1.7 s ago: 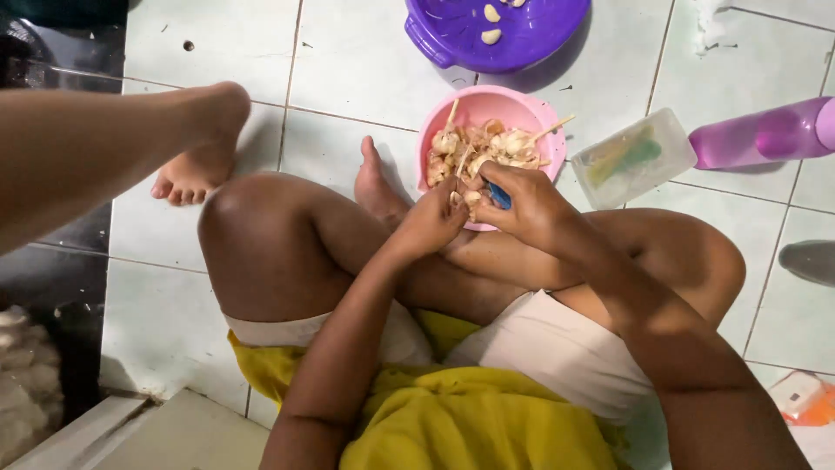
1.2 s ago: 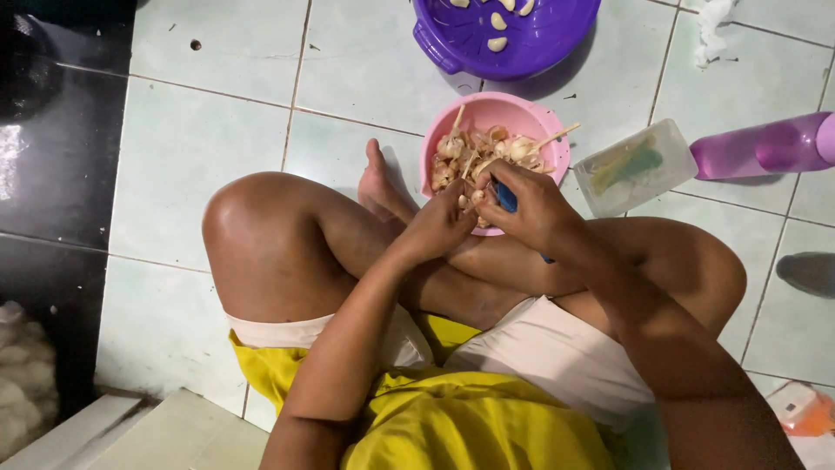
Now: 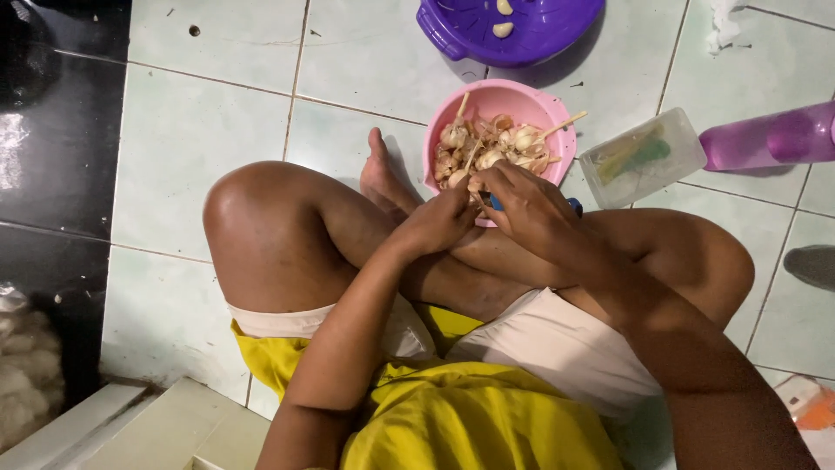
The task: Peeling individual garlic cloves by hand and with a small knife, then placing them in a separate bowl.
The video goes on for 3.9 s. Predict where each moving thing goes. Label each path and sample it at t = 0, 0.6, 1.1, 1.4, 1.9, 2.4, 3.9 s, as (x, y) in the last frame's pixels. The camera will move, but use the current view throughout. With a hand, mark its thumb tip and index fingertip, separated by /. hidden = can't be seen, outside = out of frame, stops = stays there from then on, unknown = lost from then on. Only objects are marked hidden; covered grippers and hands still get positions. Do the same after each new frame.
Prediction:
small blue-handled knife: (498, 202) (550, 163) (570, 157) (577, 172) (508, 212) (503, 212) (504, 195)
right hand: (485, 206)/(477, 184) (514, 166)/(504, 159) (540, 151)/(527, 135) (546, 170)/(534, 134) (487, 213)/(478, 179) (481, 211)/(479, 183) (489, 191)/(489, 177)

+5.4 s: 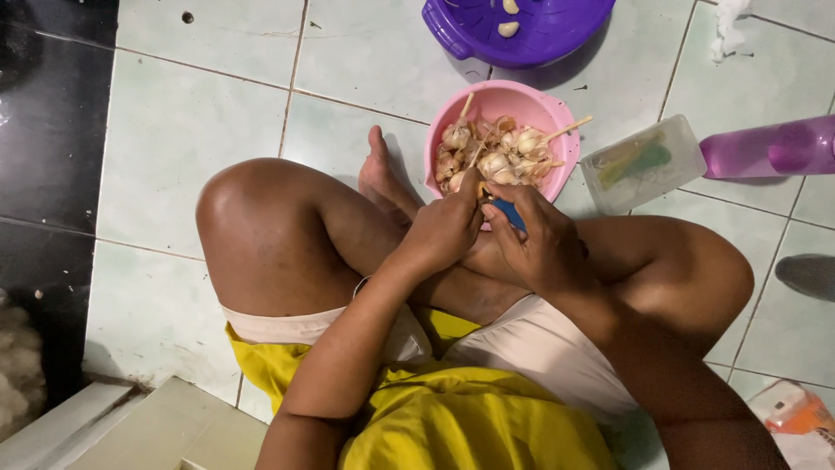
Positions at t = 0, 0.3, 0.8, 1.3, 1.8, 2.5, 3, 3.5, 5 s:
small blue-handled knife: (509, 213) (511, 211) (536, 199) (536, 211) (545, 196) (524, 210) (550, 194) (544, 189) (544, 187)
right hand: (489, 213)/(491, 191) (488, 208)/(494, 191) (514, 185)/(505, 172) (509, 185)/(504, 184) (509, 176)/(510, 175) (502, 185)/(491, 182) (520, 171)/(518, 171) (506, 177)/(511, 174) (506, 193)/(508, 182)

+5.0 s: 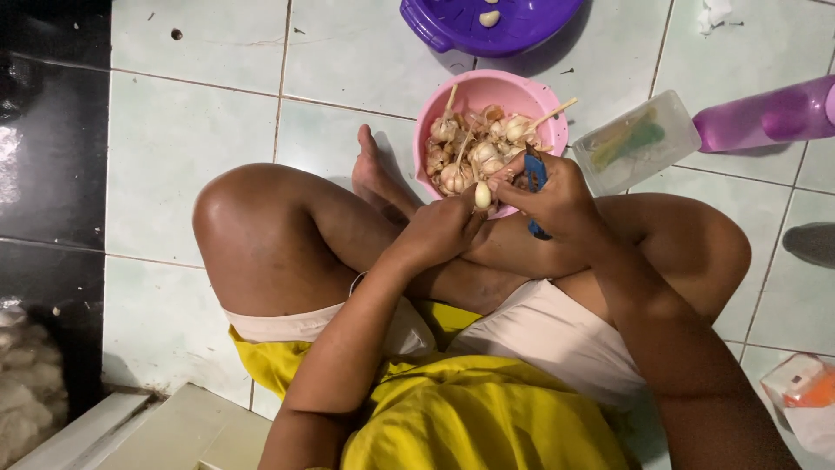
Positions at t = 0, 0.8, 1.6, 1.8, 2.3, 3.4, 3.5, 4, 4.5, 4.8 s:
small blue-handled knife: (535, 179) (535, 183) (543, 184) (542, 187) (545, 188) (529, 216) (533, 214) (554, 134) (550, 169) (517, 204)
plump garlic clove: (483, 195) (482, 198) (482, 203) (484, 209) (486, 207) (473, 224) (475, 222) (482, 233) (478, 223) (477, 212)
left hand: (481, 218)/(475, 191) (480, 222)/(475, 192) (487, 223)/(490, 217) (490, 226)/(492, 232) (488, 221)/(497, 233) (484, 236)/(481, 243) (483, 233)/(485, 243) (476, 249)/(505, 246) (467, 238)/(497, 241) (473, 229)/(480, 236)
right hand: (498, 187)/(499, 175) (494, 197)/(490, 180) (505, 202)/(508, 188) (510, 210)/(509, 196) (511, 216)/(518, 203) (484, 229)/(480, 217) (488, 227)/(485, 212) (513, 138)/(530, 91) (514, 156)/(512, 178) (480, 224)/(482, 201)

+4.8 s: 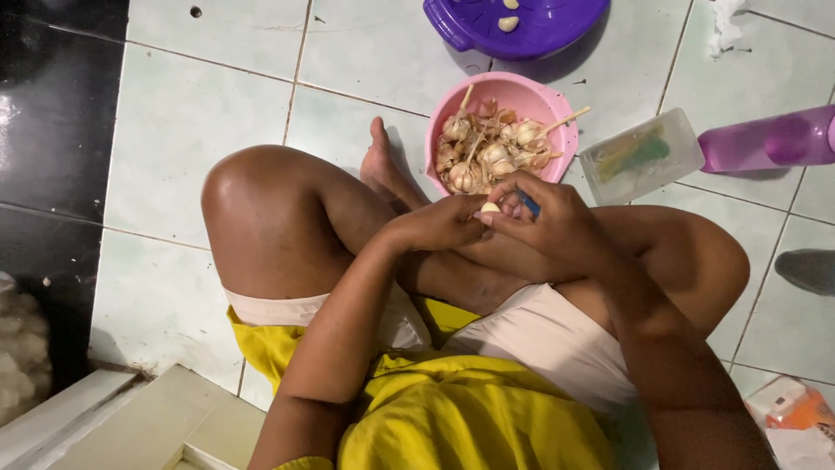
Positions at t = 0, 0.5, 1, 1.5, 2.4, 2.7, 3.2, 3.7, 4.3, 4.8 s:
small blue-handled knife: (528, 204) (620, 102) (543, 154) (550, 148) (536, 168) (515, 175) (527, 146) (540, 167) (556, 159) (541, 164)
plump garlic clove: (489, 209) (508, 121) (529, 18) stops
small garlic clove: hidden hidden hidden hidden (474, 190) (474, 186) (483, 195) (495, 188) (480, 178) (478, 181)
left hand: (483, 227)/(489, 234) (478, 215)/(495, 213) (477, 216)/(480, 211) (467, 210)/(463, 201) (482, 205)/(476, 192) (477, 196)/(470, 187) (493, 206)/(488, 196) (501, 198)/(494, 182) (487, 195)/(491, 160) (489, 198)/(491, 177)
right hand: (492, 221)/(495, 199) (581, 80)/(572, 60) (529, 170)/(524, 159) (526, 166)/(530, 157) (501, 176)/(500, 169) (491, 178)/(504, 169) (509, 142)/(526, 139) (512, 191)/(518, 177) (519, 171)/(518, 155) (508, 184)/(507, 167)

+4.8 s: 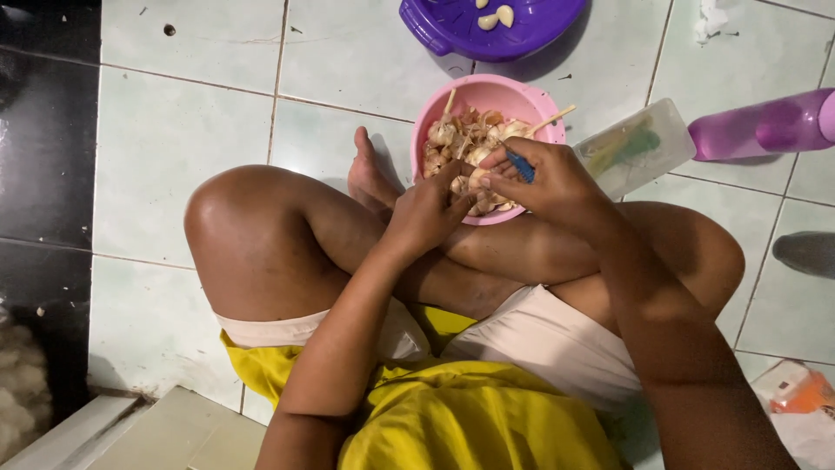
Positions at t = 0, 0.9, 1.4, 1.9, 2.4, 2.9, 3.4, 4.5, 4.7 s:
small blue-handled knife: (522, 166) (540, 150) (512, 202) (486, 195) (480, 190) (480, 193) (479, 187) (540, 157) (529, 166)
left hand: (473, 201)/(473, 178) (464, 195)/(463, 175) (461, 194)/(459, 178) (459, 195)/(459, 167) (457, 192)/(460, 174) (456, 200)/(456, 170) (463, 186)/(458, 166) stops
right hand: (491, 187)/(488, 169) (501, 150)/(495, 137) (483, 194)/(468, 169) (464, 195)/(457, 171) (459, 188)/(460, 170) (458, 202)/(459, 175) (458, 183)/(461, 161) (520, 136)/(513, 127) (509, 159)/(496, 124)

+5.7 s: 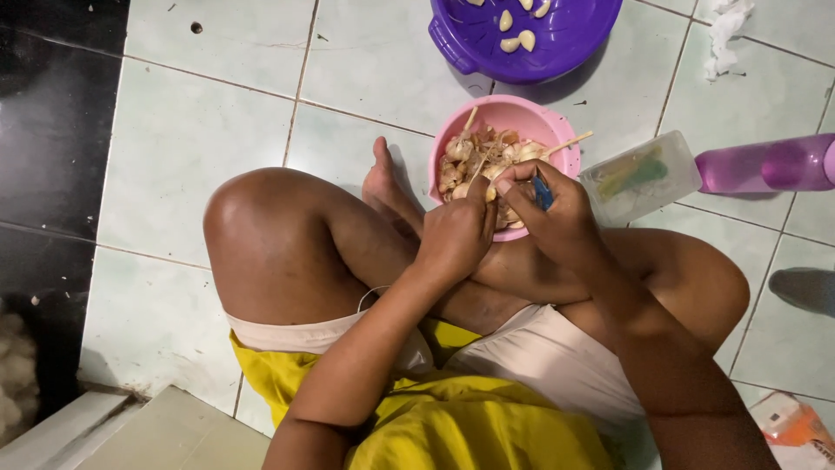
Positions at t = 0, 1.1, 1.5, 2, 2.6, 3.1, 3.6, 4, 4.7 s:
small blue-handled knife: (541, 192) (527, 220) (499, 211) (499, 218) (508, 229) (533, 195) (536, 196) (536, 197) (543, 199)
small garlic clove: (491, 192) (479, 198) (466, 188) (466, 185) (469, 184) (483, 195) stops
left hand: (493, 209)/(484, 183) (490, 209)/(478, 178) (477, 199)/(458, 159) (471, 201)/(455, 160) (477, 193)/(459, 165) (492, 203)/(476, 187) (487, 203)/(473, 183) (492, 201)/(479, 184) (483, 213)/(482, 193)
right hand: (503, 189)/(499, 182) (489, 211)/(480, 188) (494, 224)/(478, 180) (483, 216)/(473, 183) (509, 195)/(478, 178) (491, 196)/(492, 193) (492, 210)/(496, 198) (503, 184)/(511, 183) (507, 200)/(511, 196)

